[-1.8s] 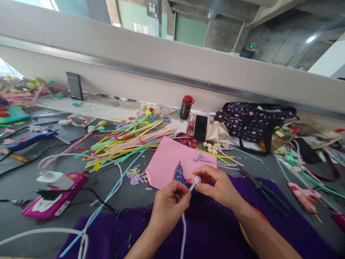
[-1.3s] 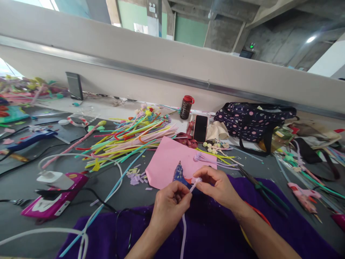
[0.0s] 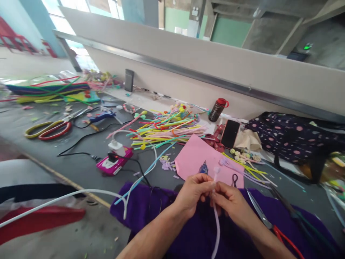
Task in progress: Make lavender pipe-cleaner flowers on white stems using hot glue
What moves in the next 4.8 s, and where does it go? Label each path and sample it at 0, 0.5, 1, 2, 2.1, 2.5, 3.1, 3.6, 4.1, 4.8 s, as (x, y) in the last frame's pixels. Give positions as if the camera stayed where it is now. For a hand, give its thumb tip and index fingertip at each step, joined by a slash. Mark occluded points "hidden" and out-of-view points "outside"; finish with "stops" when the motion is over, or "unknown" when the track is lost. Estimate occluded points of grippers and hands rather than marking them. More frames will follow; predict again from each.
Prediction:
long pale pipe cleaner with lavender flower tip: (215, 209) (216, 214) (211, 213) (184, 209) (182, 207) (193, 200) (200, 197) stops
blue hot glue gun: (204, 170) (204, 170) (204, 170) (203, 179) (203, 178) (222, 172) (225, 185) stops
left hand: (215, 183)/(211, 186) (210, 178)/(212, 184) (204, 170)/(204, 178) (196, 163)/(194, 169) (195, 163)/(194, 169) (195, 163)/(193, 169) (197, 165)/(196, 170) stops
right hand: (210, 193)/(212, 201) (210, 197)/(212, 206) (210, 219)/(214, 233) (212, 192)/(211, 181) (209, 191)/(209, 180) (223, 185)/(219, 177) (226, 201)/(216, 201) (227, 198)/(217, 195) (225, 198)/(218, 196) (225, 199)/(217, 199)

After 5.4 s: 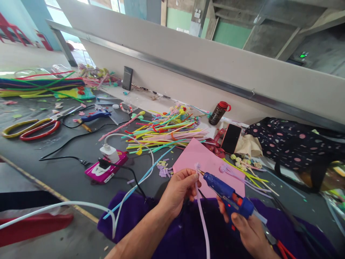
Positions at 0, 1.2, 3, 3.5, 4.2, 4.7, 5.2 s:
long pale pipe cleaner with lavender flower tip: (201, 211) (201, 215) (197, 216) (197, 218) (188, 218) (185, 216) (186, 214)
blue hot glue gun: (228, 196) (235, 197) (244, 195) (200, 172) stops
left hand: (199, 174)/(198, 179) (199, 174)/(198, 180) (199, 175)/(197, 181) (206, 195)/(205, 197) (196, 194)/(198, 194) (193, 192)/(196, 191) (194, 185)/(194, 187)
right hand: (230, 214)/(219, 213) (238, 214)/(226, 210) (238, 212)/(233, 200) (207, 193)/(206, 184) (167, 173)/(164, 173) (168, 171)/(166, 171) (178, 176)/(175, 175)

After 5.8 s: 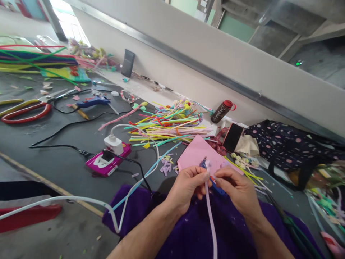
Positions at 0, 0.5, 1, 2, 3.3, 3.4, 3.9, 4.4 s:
long pale pipe cleaner with lavender flower tip: (210, 212) (213, 211) (208, 212) (203, 211) (181, 218) stops
short lavender pipe-cleaner piece: (213, 176) (212, 174) (213, 178) (212, 173) (221, 186) stops
left hand: (210, 172)/(210, 179) (214, 175)/(210, 181) (214, 175)/(210, 183) (210, 172)/(207, 181) (216, 191)/(213, 195) stops
right hand: (217, 180)/(216, 178) (215, 179)/(213, 179) (216, 178)/(214, 180) (219, 174)/(217, 173) (227, 185)/(227, 188) (227, 185)/(227, 188) (225, 187)/(224, 190) (224, 185)/(222, 188)

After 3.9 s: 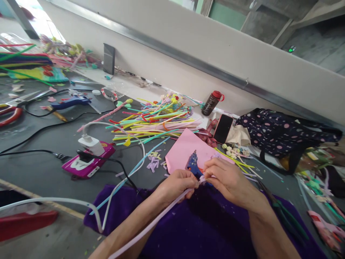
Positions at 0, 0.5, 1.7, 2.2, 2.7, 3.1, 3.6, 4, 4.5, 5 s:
long pale pipe cleaner with lavender flower tip: (162, 214) (162, 214) (174, 204) (173, 204) (172, 202) (171, 201) (171, 212) (168, 226) (163, 221) (162, 220)
short lavender pipe-cleaner piece: (203, 179) (202, 179) (199, 171) (201, 173) (200, 172) (198, 171) (201, 177) (204, 199) (195, 193) (190, 194)
left hand: (198, 185)/(198, 188) (198, 185)/(197, 189) (198, 173)/(194, 181) (198, 175)/(195, 182) (197, 175)/(194, 182) (196, 174)/(194, 182) (199, 181)/(197, 187) (195, 204)/(202, 210) (182, 200)/(196, 205) (173, 203)/(196, 203)
right hand: (208, 179)/(207, 182) (207, 177)/(205, 180) (217, 167)/(208, 161) (208, 179)/(199, 167) (213, 172)/(207, 158) (214, 162)/(209, 162) (208, 163)/(205, 164) (180, 165)/(177, 166) (157, 167)/(156, 169) (143, 176)/(140, 175)

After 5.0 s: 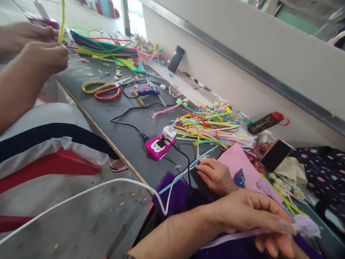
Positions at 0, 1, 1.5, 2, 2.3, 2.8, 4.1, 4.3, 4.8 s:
long pale pipe cleaner with lavender flower tip: (253, 233) (235, 212) (238, 214) (255, 204) (245, 203) (245, 196) (243, 201) (248, 202) (245, 200)
short lavender pipe-cleaner piece: (303, 227) (262, 175) hidden hidden hidden hidden hidden hidden hidden
short lavender pipe-cleaner piece: hidden (225, 156) (258, 181) (281, 189) (271, 183) (258, 173) (263, 176) (264, 175) (267, 175)
left hand: (295, 230)/(296, 236) (260, 181)/(258, 190) (262, 181)/(259, 191) (277, 178)/(273, 182) (265, 173)/(264, 180) (259, 166)/(258, 172) (267, 173)/(261, 178) (269, 173)/(263, 178) (270, 174)/(262, 180)
right hand: (201, 173)/(197, 171) (228, 162)/(224, 157) (266, 193)/(260, 186) (285, 191)/(282, 192) (274, 186)/(272, 187) (261, 177)/(259, 177) (265, 176)/(262, 177) (265, 177)/(263, 179) (270, 178)/(264, 179)

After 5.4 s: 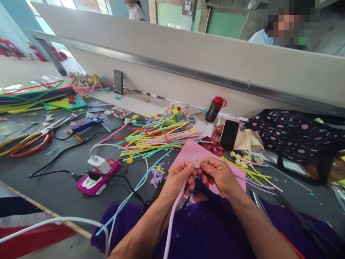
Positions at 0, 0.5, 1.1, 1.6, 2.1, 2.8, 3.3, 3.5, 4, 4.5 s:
long pale pipe cleaner with lavender flower tip: (175, 205) (173, 202) (178, 202) (179, 203) (182, 203) (181, 203) (178, 203) (177, 203) (175, 204) (173, 209)
left hand: (194, 165)/(194, 173) (193, 165)/(195, 173) (195, 166)/(196, 169) (195, 168)/(195, 174) (195, 166)/(196, 172) (196, 167)/(196, 172) (196, 167)/(197, 173) (197, 170)/(195, 169) (199, 170)/(197, 172) (199, 174)/(198, 179)
right hand: (201, 165)/(199, 169) (200, 168)/(198, 166) (199, 166)/(199, 168) (198, 171)/(199, 175) (204, 170)/(198, 164) (203, 167)/(201, 161) (204, 167)/(202, 169) (210, 161)/(208, 162) (215, 162)/(212, 163) (213, 164)/(211, 166)

